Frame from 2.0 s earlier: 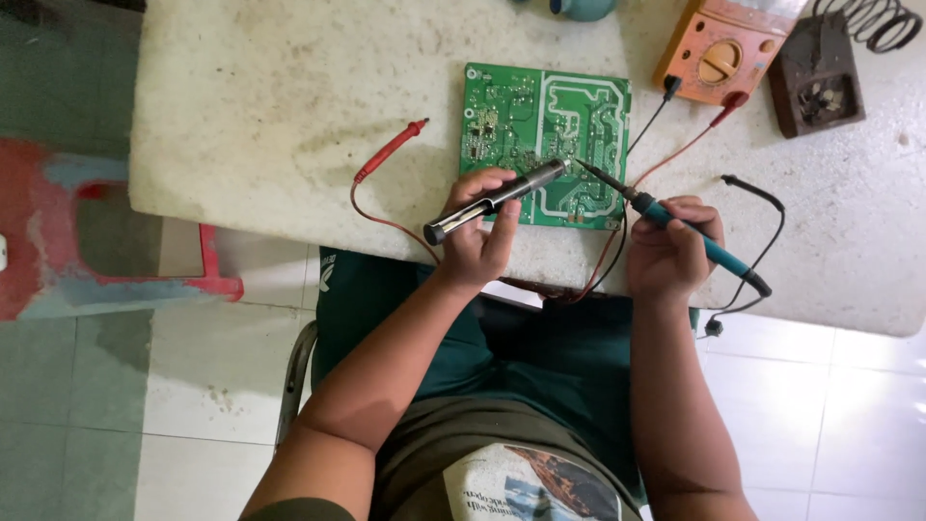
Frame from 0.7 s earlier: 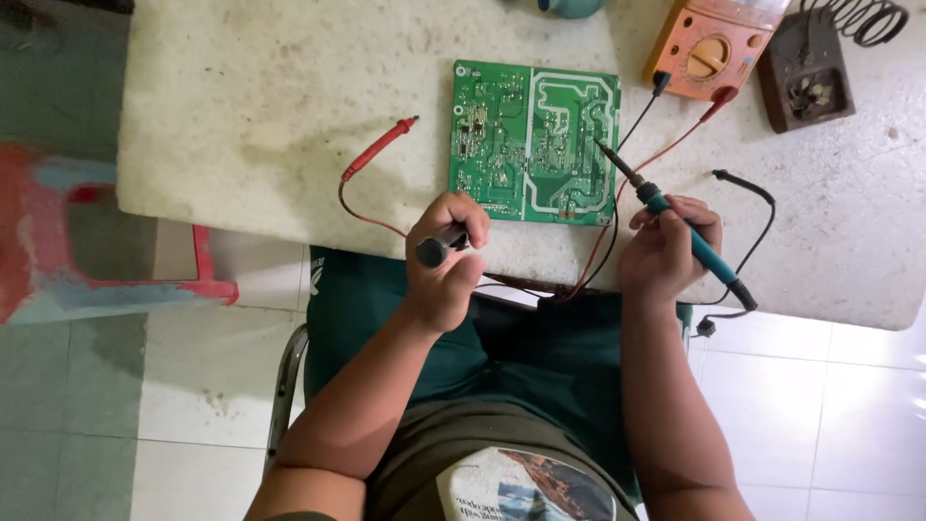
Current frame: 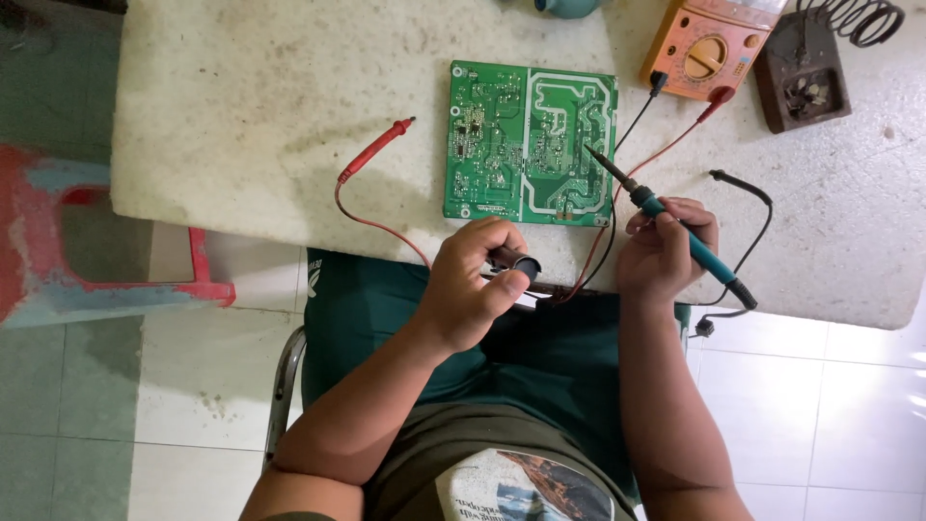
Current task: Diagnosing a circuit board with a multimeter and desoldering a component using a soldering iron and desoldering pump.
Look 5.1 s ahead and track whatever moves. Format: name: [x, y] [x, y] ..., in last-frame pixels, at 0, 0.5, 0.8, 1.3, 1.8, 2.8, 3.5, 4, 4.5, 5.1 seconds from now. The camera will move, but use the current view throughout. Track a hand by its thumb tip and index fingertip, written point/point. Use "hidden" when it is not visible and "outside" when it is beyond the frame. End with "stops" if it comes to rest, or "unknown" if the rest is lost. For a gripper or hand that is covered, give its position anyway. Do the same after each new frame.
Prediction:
black desoldering pump: [515, 263] [458, 264] [441, 240] [419, 202] [456, 133] [451, 135] [458, 139] [458, 139] [446, 130] [418, 220]
teal soldering iron: [666, 221] [664, 220] [663, 220] [665, 216] [654, 214] [635, 195] stops
left hand: [530, 276]/[516, 273] [475, 250]/[483, 276] [472, 250]/[476, 249] [450, 206]/[446, 187] [477, 132]/[469, 116] [464, 132]/[465, 116] [472, 141]/[468, 124] [469, 137]/[466, 124] [447, 130]/[444, 116] [376, 253]/[459, 241]
right hand: [660, 218]/[672, 218] [659, 218]/[672, 219] [658, 218]/[670, 217] [664, 221]/[673, 214] [657, 220]/[664, 213] [634, 195]/[648, 197] [636, 192]/[648, 195] [635, 193]/[649, 194] [636, 198]/[650, 197] [645, 201]/[657, 203]

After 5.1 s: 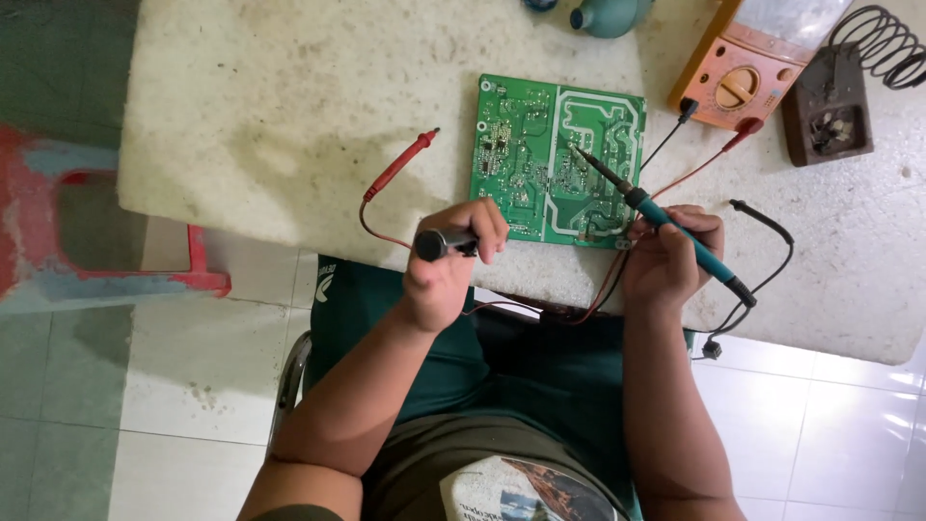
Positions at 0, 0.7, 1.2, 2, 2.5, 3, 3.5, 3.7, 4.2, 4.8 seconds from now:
black desoldering pump: [449, 243] [487, 258] [452, 214] [475, 132] [482, 134] [471, 131] stops
teal soldering iron: [663, 221] [664, 221] [659, 214] [659, 215] [658, 213] [661, 221] [802, 221] [806, 210] [665, 242] [661, 235]
left hand: [408, 279]/[486, 264] [500, 261]/[508, 277] [484, 219]/[482, 207] [494, 132]/[484, 115] [501, 137]/[494, 114] [486, 132]/[483, 119] stops
right hand: [667, 228]/[679, 230] [668, 230]/[681, 230] [661, 219]/[677, 209] [660, 214]/[670, 216] [660, 214]/[670, 214] [670, 227]/[680, 226] [838, 249]/outside [846, 241]/outside [684, 251]/[693, 227] [683, 248]/[681, 234]

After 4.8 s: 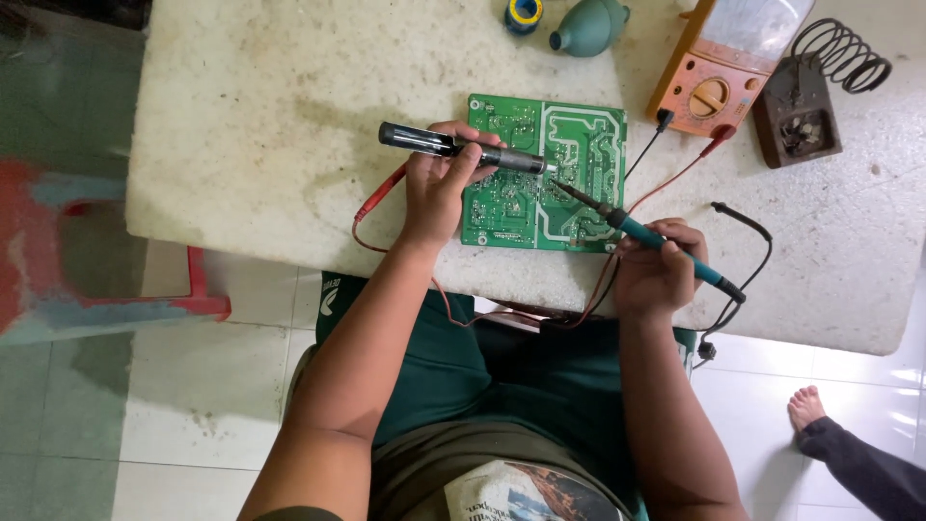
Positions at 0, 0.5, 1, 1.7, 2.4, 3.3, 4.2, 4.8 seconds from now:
black desoldering pump: [464, 151] [464, 150] [466, 151] [464, 151] [466, 151] [464, 151] [464, 154] [444, 157]
teal soldering iron: [647, 237] [645, 235] [644, 234] [644, 234] [644, 234] [644, 234] [645, 233] [671, 216]
left hand: [475, 146]/[472, 139] [475, 145]/[472, 137] [476, 146]/[473, 138] [475, 145]/[474, 138] [474, 146]/[471, 139] [475, 147]/[472, 139] [475, 150]/[471, 139] [451, 150]/[452, 142]
right hand: [668, 249]/[665, 236] [665, 246]/[664, 234] [663, 245]/[663, 234] [663, 244]/[661, 235] [663, 244]/[661, 232] [664, 244]/[662, 233] [662, 241]/[664, 233] [691, 222]/[695, 220]

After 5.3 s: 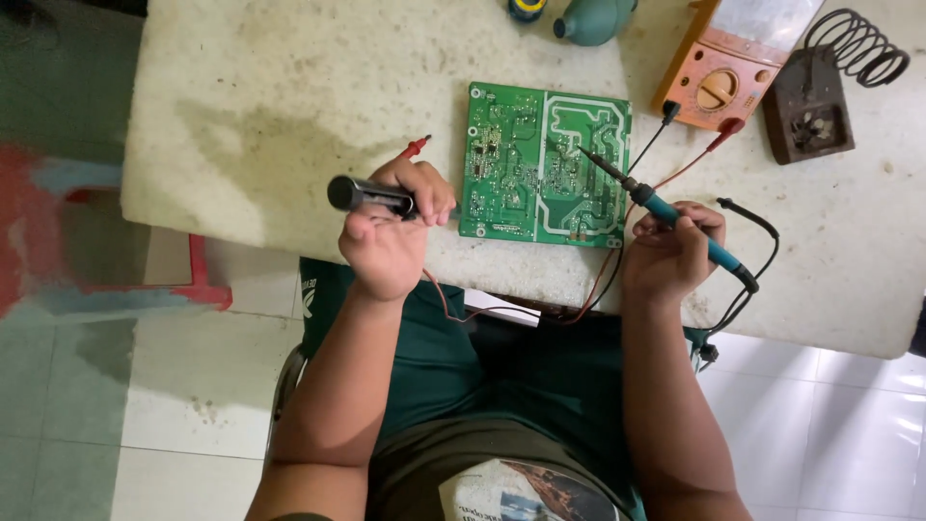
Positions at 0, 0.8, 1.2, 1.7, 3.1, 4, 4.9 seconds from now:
black desoldering pump: [379, 197] [400, 214] [431, 208] [408, 205] [457, 175] [388, 159] [461, 132]
teal soldering iron: [667, 214] [666, 213] [667, 213] [666, 213] [667, 210] [666, 213] [667, 195]
left hand: [346, 229]/[425, 219] [368, 232]/[437, 233] [431, 214]/[461, 226] [425, 211]/[438, 224] [462, 177]/[465, 185] [424, 173]/[417, 163] [473, 124]/[478, 121]
right hand: [686, 223]/[691, 218] [686, 220]/[694, 217] [685, 223]/[691, 218] [685, 220]/[693, 217] [689, 219]/[695, 214] [688, 223]/[693, 212] [659, 201]/[668, 197]

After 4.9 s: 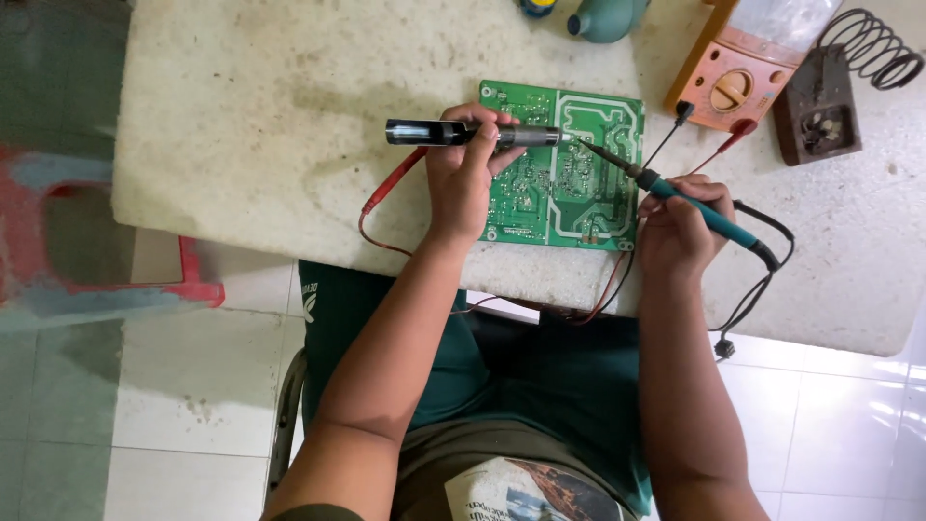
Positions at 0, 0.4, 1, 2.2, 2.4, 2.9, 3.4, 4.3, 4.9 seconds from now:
black desoldering pump: [476, 135] [487, 135] [487, 137] [457, 152] [388, 186] [391, 217] [391, 211] [392, 210] [510, 203]
teal soldering iron: [680, 198] [675, 199] [675, 199] [679, 195] [679, 194] [678, 193] [679, 194] [690, 209] [711, 272]
left hand: [490, 127]/[494, 123] [508, 135]/[501, 111] [509, 135]/[502, 116] [483, 140]/[475, 139] [441, 189]/[433, 193] [376, 240]/[427, 241] [330, 202]/[409, 235] [420, 217]/[417, 202] [523, 211]/[496, 185]
right hand: [672, 203]/[681, 200] [668, 201]/[676, 198] [666, 200]/[676, 196] [674, 196]/[682, 192] [676, 197]/[684, 190] [674, 196]/[682, 190] [675, 199]/[683, 190] [683, 205]/[703, 202] [707, 268]/[720, 259]

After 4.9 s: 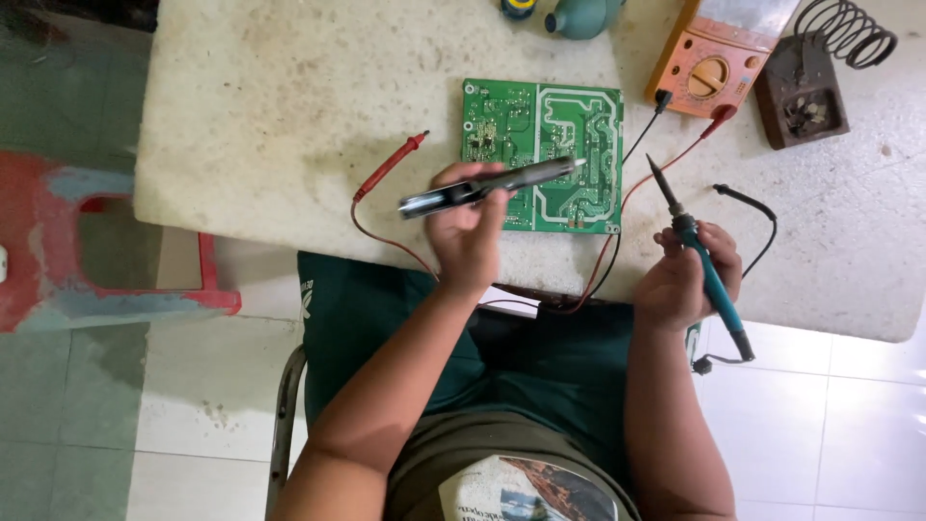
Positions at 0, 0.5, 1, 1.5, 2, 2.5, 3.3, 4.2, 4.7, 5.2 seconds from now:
black desoldering pump: [491, 187] [513, 204] [516, 208] [525, 212] [531, 212] [534, 212] [536, 213] [531, 214] [523, 212] [477, 210]
left hand: [503, 193]/[477, 170] [527, 213]/[507, 194] [532, 215]/[514, 197] [544, 221]/[527, 202] [548, 222]/[535, 201] [552, 222]/[538, 202] [557, 222]/[543, 202] [551, 218]/[542, 201] [541, 218]/[530, 199] [474, 219]/[458, 207]
right hand: [693, 249]/[705, 240] [660, 251]/[677, 252] [658, 245]/[670, 248] [658, 245]/[670, 248] [659, 245]/[672, 248] [659, 246]/[672, 247] [661, 245]/[672, 247] [661, 245]/[673, 246] [672, 244]/[684, 247] [676, 244]/[687, 249]

